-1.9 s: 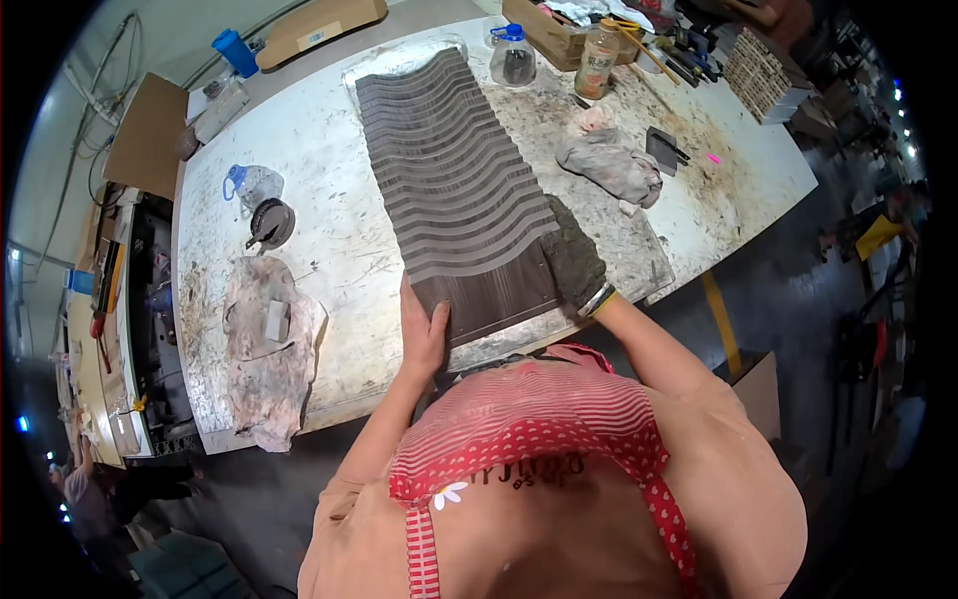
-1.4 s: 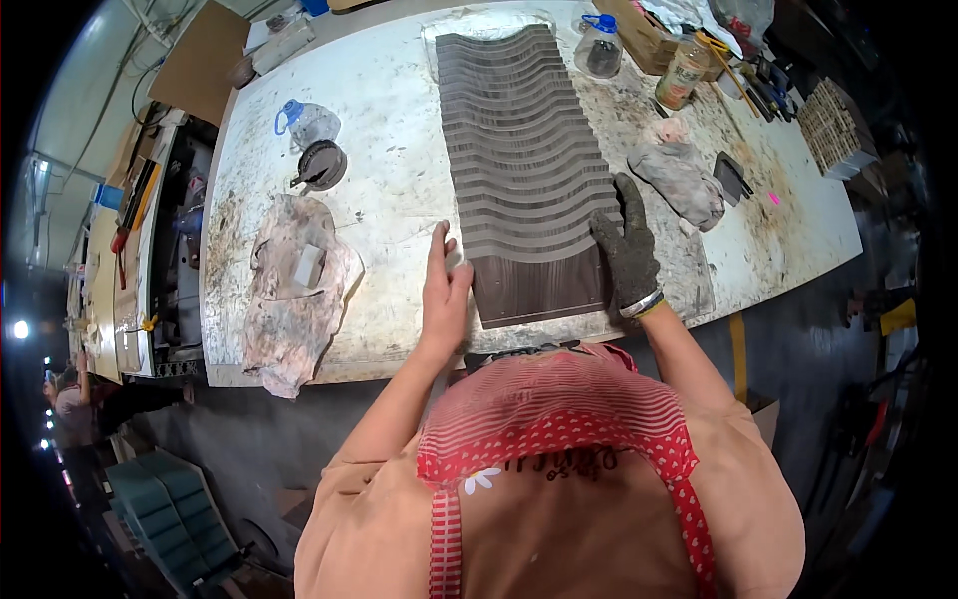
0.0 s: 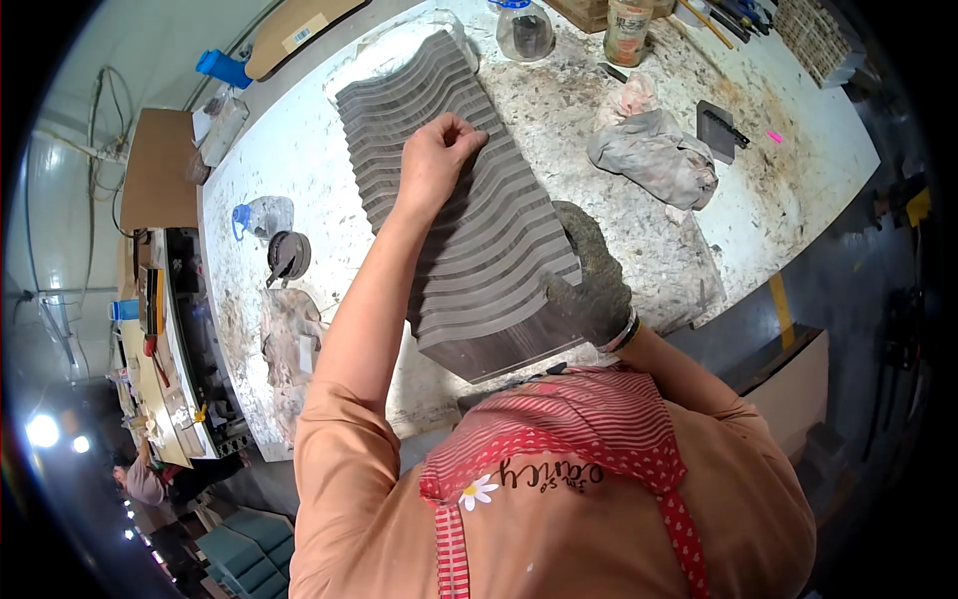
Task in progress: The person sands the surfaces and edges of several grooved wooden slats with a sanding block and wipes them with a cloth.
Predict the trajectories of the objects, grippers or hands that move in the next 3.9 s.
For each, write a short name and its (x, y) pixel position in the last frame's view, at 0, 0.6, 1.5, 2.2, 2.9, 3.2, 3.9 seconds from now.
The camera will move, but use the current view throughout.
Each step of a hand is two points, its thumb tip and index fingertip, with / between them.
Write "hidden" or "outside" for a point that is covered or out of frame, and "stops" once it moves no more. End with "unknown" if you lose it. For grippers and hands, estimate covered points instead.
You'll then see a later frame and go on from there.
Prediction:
stack of dark wavy-edged wooden slats: (467, 214) (474, 219) (476, 214) (475, 222) (472, 207) (480, 202) (543, 286)
left hand: (479, 133)/(471, 137) (487, 136)/(468, 142) (484, 128)/(481, 127) (486, 129)/(486, 117) (492, 113)/(490, 109) (495, 110)/(492, 107) (498, 114)/(501, 103)
right hand: (540, 274)/(564, 208) (544, 280)/(562, 215) (553, 271)/(565, 210) (529, 260)/(545, 206) (521, 237)/(540, 187) (532, 236)/(559, 188) (542, 221)/(572, 176)

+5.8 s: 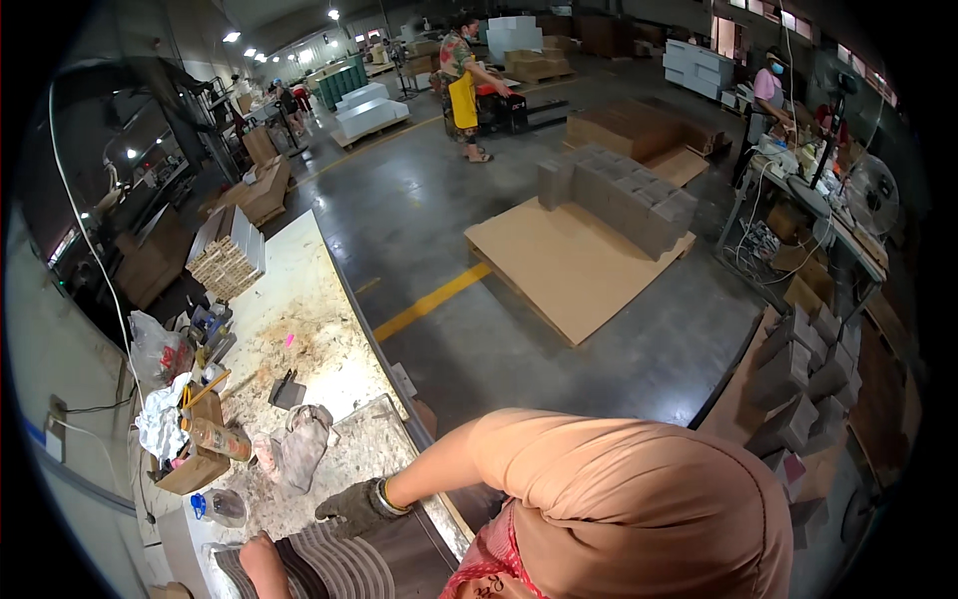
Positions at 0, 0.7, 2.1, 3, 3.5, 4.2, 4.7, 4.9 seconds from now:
stack of dark wavy-edged wooden slats: (332, 569) (328, 568) (338, 551) (335, 557) (335, 557) (374, 541) (397, 532) (376, 542)

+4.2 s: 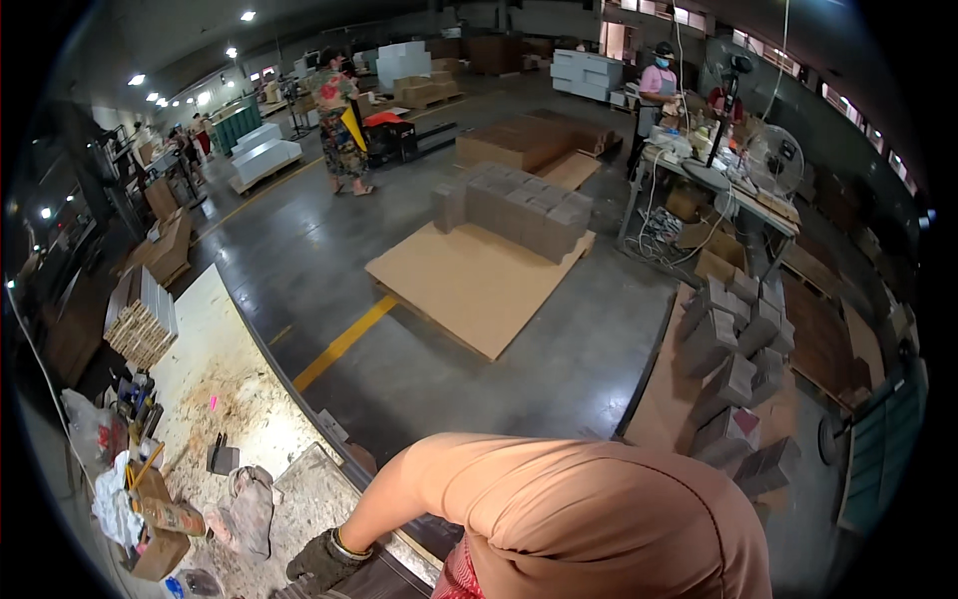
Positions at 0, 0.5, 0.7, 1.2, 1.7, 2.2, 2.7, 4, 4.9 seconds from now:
stack of dark wavy-edged wooden slats: (352, 589) (371, 576) (356, 590) outside outside outside outside outside outside
left hand: outside outside outside (248, 596)/outside (250, 593)/(247, 597) outside outside outside outside
right hand: (315, 593)/(293, 578) (314, 582)/(292, 567) (316, 586)/(294, 572) (322, 590)/(299, 576) (324, 582)/(301, 570) (328, 575)/(304, 565) (322, 577)/(297, 565) (308, 548)/(307, 554) (334, 536)/(328, 541)

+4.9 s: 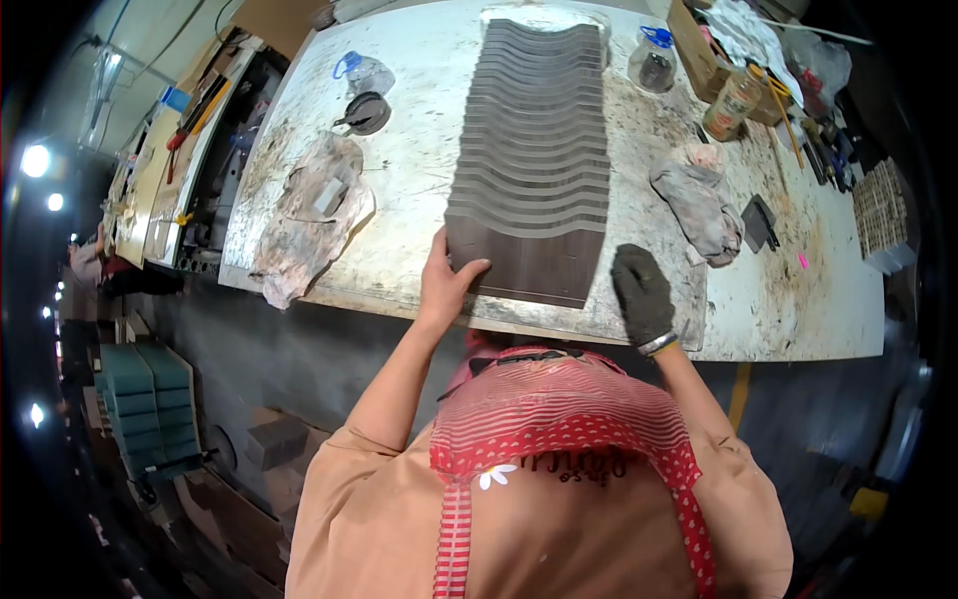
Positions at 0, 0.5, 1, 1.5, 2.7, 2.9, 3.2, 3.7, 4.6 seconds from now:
stack of dark wavy-edged wooden slats: (533, 157) (553, 141) (591, 136) stops
grey-white sanding sponge block: (329, 196) (337, 189) (344, 184) (313, 178) (395, 102) (396, 102) (393, 97) (368, 100) (383, 112)
thin metal putty spatula: (350, 120) (350, 120) (350, 120) (350, 120) (373, 116) (376, 120) (364, 121) (355, 112) (372, 112)
left hand: (484, 259)/(459, 224) (322, 189)/(323, 185) (364, 202)/(355, 188) (309, 192)/(322, 168) (363, 113)/(362, 113) (364, 118)/(364, 121) (355, 114)/(355, 123) (342, 111)/(343, 117) (358, 114)/(356, 122)
right hand: (618, 267)/(620, 255) (497, 236)/(496, 205) (359, 244)/(355, 230) (343, 177)/(340, 192) (392, 109)/(413, 104) (393, 111)/(415, 106) (390, 106)/(412, 92) (375, 107)/(384, 88) (400, 101)/(385, 110)

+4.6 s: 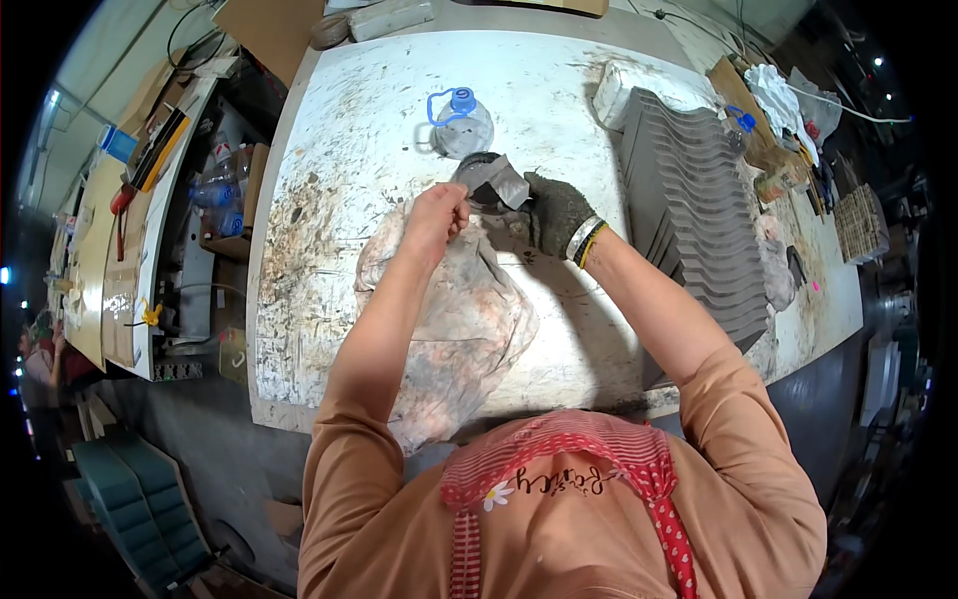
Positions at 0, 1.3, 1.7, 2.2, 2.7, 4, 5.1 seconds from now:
grey-white sanding sponge block: (507, 184) (509, 174) (511, 181) (519, 161) (511, 180) (493, 168) (513, 155)
thin metal putty spatula: (477, 178) (454, 170) (475, 171) (462, 168) (466, 166) (455, 175) (469, 173)
left hand: (460, 180)/(460, 192) (439, 183)/(441, 194) (458, 181)/(462, 192) (446, 173)/(449, 185) (446, 175)/(451, 183) (433, 176)/(434, 187) (450, 178)/(451, 191)
right hand: (527, 171)/(504, 179) (523, 165)/(515, 173) (529, 170)/(510, 174) (540, 153)/(520, 157) (531, 165)/(508, 172) (501, 180)/(499, 158) (534, 149)/(516, 162)

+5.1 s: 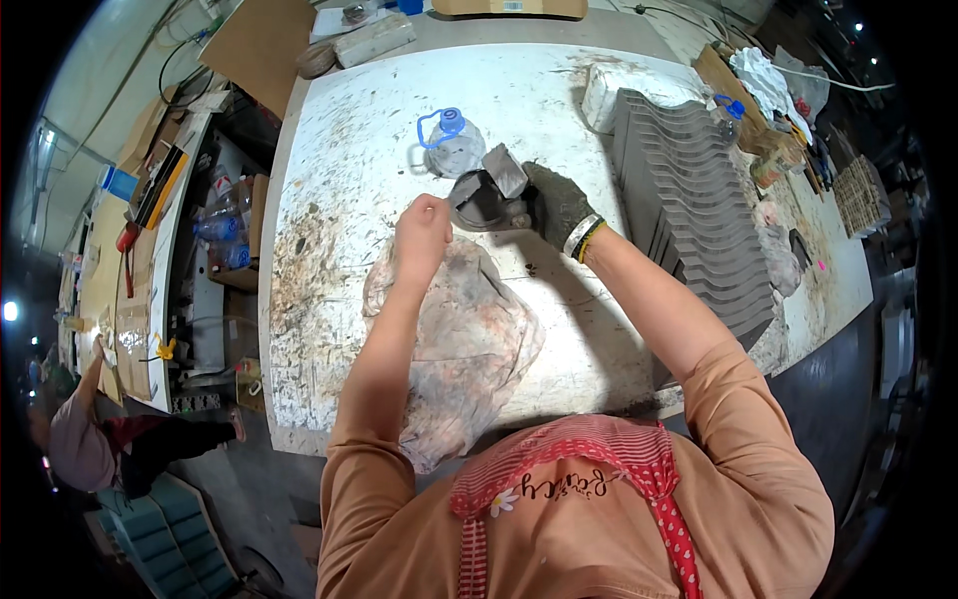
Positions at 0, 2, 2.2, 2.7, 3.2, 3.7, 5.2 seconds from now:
grey-white sanding sponge block: (504, 171) (693, 253) (802, 292) (753, 315) (705, 339) (725, 338) (746, 309)
left hand: (445, 199)/(448, 211) (442, 181)/(423, 157) (552, 265)/(530, 222) (677, 350)/(640, 292) stops
right hand: (525, 162)/(508, 177) (731, 265)/(700, 291) (815, 309)/(792, 283) (755, 335)/(761, 300) (709, 361)/(726, 319) (724, 359)/(741, 322) (750, 332)/(764, 295)

